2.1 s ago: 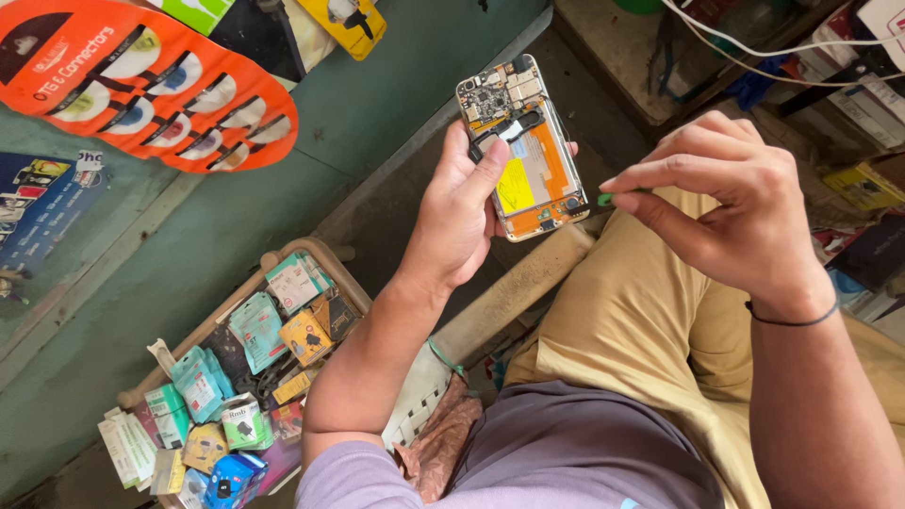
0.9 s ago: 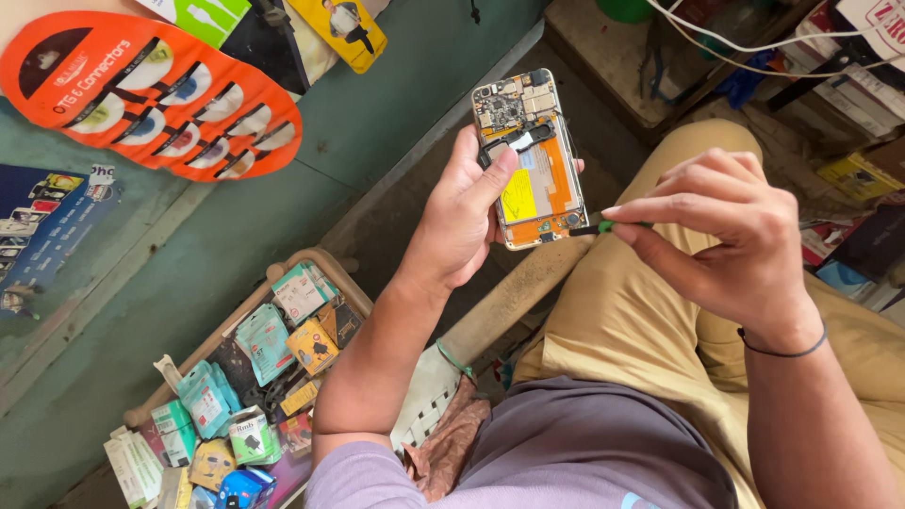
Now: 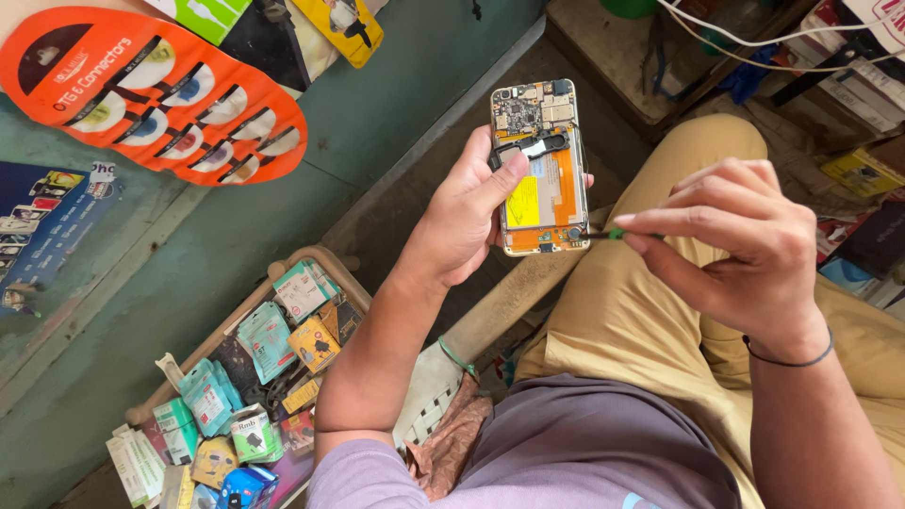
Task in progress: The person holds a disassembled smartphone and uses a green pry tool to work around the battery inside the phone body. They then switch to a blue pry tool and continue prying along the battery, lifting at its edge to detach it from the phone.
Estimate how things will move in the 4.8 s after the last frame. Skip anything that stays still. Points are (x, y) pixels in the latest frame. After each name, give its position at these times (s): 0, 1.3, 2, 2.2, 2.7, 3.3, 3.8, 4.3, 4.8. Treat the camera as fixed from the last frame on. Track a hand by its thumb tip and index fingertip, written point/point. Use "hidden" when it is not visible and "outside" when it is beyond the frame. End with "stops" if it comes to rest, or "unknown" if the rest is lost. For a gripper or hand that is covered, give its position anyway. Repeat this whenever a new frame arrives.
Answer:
right hand: (637, 235)/(629, 218) (635, 237)/(625, 219) (625, 243)/(626, 227) (627, 238)/(628, 227) (621, 248)/(621, 232) stops

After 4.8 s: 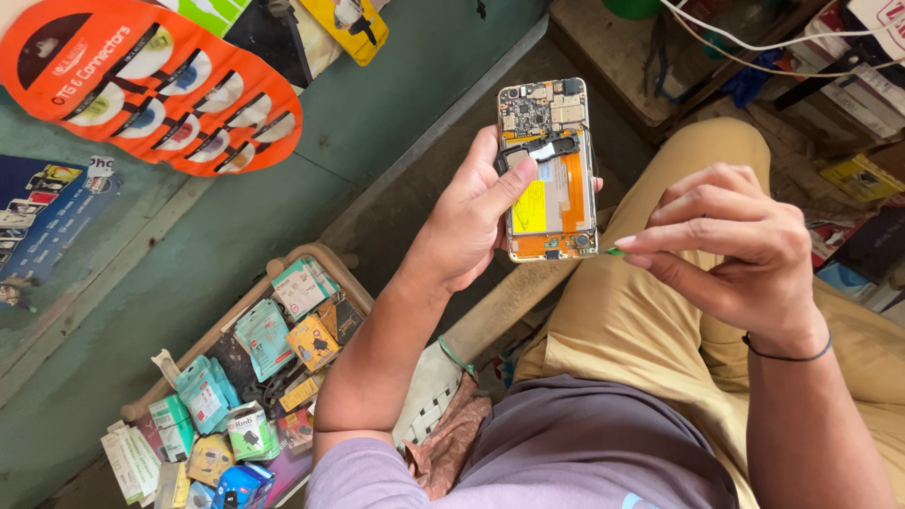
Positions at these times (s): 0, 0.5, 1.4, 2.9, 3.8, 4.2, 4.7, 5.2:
disassembled smartphone: (549, 170) (547, 169) (545, 167) (526, 159) (511, 187) stops
green pry tool: (614, 250) (615, 249) (619, 244) (606, 235) (497, 279) (500, 275) stops
left hand: (529, 157)/(547, 134) (529, 157)/(547, 133) (528, 156)/(543, 128) (512, 142)/(538, 107) (510, 177)/(538, 133) stops
right hand: (627, 256)/(628, 238) (632, 256)/(633, 238) (635, 247)/(633, 228) (597, 233)/(607, 216) (500, 279)/(506, 286) (503, 279)/(507, 286) stops

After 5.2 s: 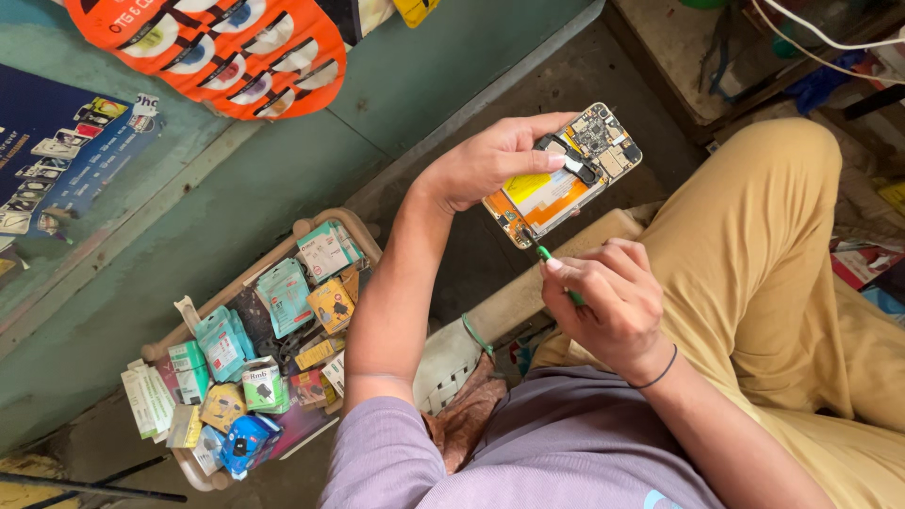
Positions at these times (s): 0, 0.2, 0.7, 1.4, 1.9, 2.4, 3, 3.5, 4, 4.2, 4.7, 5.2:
right hand: (550, 263)/(555, 271) (552, 261)/(555, 268) (551, 262)/(557, 270) (552, 264)/(555, 270) (556, 265)/(558, 267) (558, 259)/(562, 264) (567, 251)/(567, 243) stops

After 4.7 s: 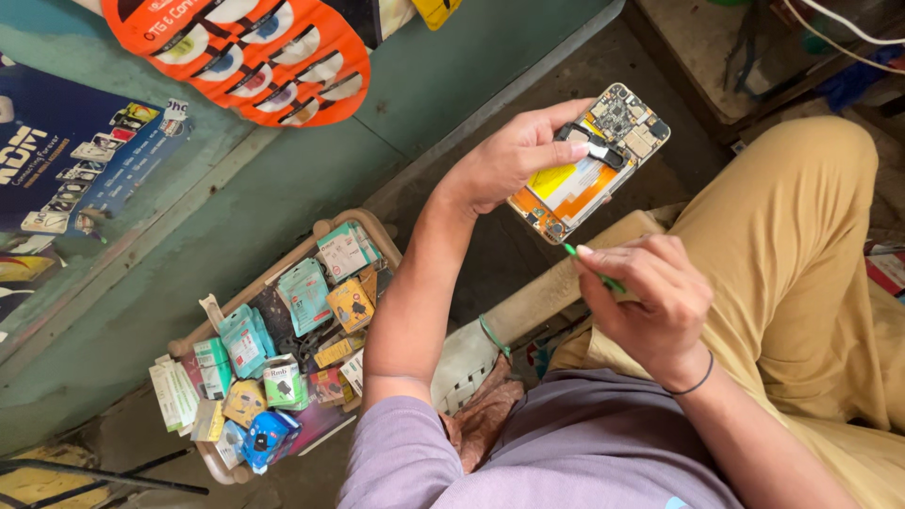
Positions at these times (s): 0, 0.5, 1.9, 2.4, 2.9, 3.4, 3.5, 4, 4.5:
disassembled smartphone: (588, 163) (589, 163) (590, 161) (589, 160) (591, 161) (592, 160) (592, 161) (603, 128) (607, 121)
green pry tool: (580, 257) (584, 259) (592, 265) (591, 264) (592, 259) (597, 256) (593, 263) (640, 212) (652, 217)
left hand: (586, 150)/(617, 112) (587, 151)/(618, 111) (588, 147)/(617, 109) (587, 147)/(617, 106) (588, 148)/(621, 109) (589, 147)/(618, 107) (589, 148)/(619, 105) (591, 117)/(603, 55) (593, 111)/(589, 49)
right hand: (586, 260)/(586, 252) (587, 260)/(590, 250) (589, 259)/(597, 257) (590, 259)/(597, 254) (589, 256)/(596, 251) (591, 256)/(601, 248) (588, 258)/(598, 254) (639, 220)/(642, 201) (644, 213)/(657, 213)

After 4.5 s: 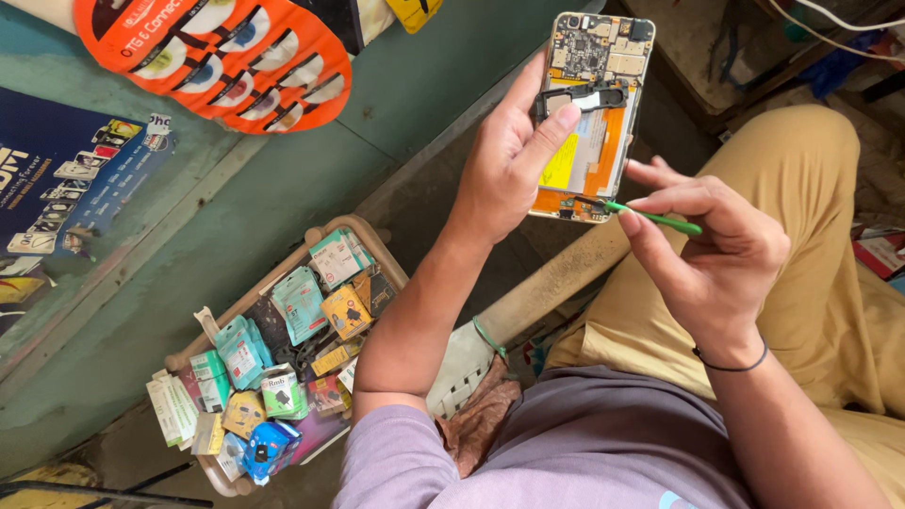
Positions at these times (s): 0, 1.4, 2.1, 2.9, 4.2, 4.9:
disassembled smartphone: (588, 119) (583, 121) (583, 120) (605, 135) (695, 280) (694, 272)
green pry tool: (636, 213) (648, 264) (636, 255) (781, 210) (835, 291) (828, 268)
left hand: (573, 110)/(567, 47) (568, 128)/(532, 48) (568, 128)/(528, 49) (581, 151)/(555, 68) (671, 289)/(689, 189) (669, 278)/(685, 178)
right hand: (628, 209)/(641, 209) (648, 256)/(675, 246) (634, 253)/(651, 259) (764, 213)/(800, 204) (779, 263)/(839, 260) (780, 250)/(835, 250)

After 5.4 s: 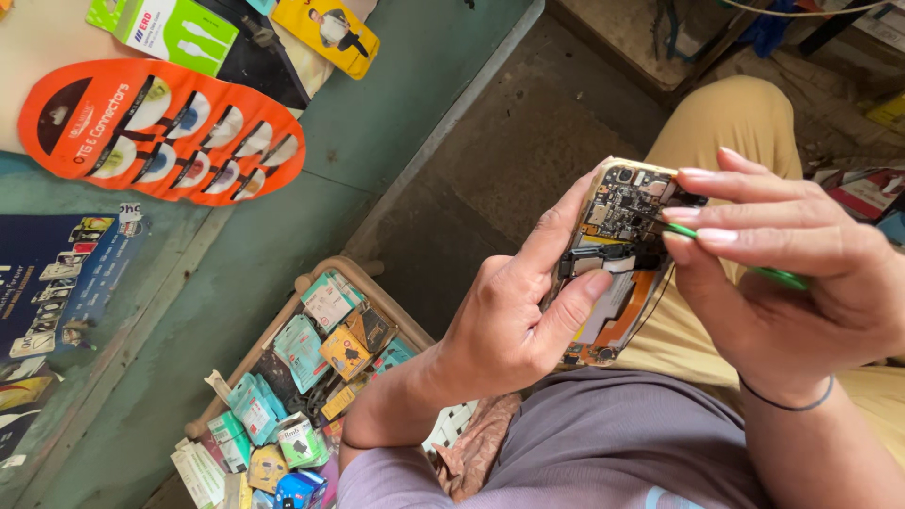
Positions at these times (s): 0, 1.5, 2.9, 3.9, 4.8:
disassembled smartphone: (618, 263) (618, 264) (615, 274) (625, 316) (624, 314)
green pry tool: (697, 236) (685, 230) (688, 233) (685, 253) (667, 249)
left hand: (595, 280)/(586, 171) (600, 280)/(586, 178) (594, 283)/(594, 178) (596, 318)/(614, 207) (601, 316)/(619, 209)
right hand: (681, 233)/(727, 233) (685, 229)/(711, 224) (683, 234)/(714, 233) (740, 276)/(747, 261) (730, 280)/(722, 257)

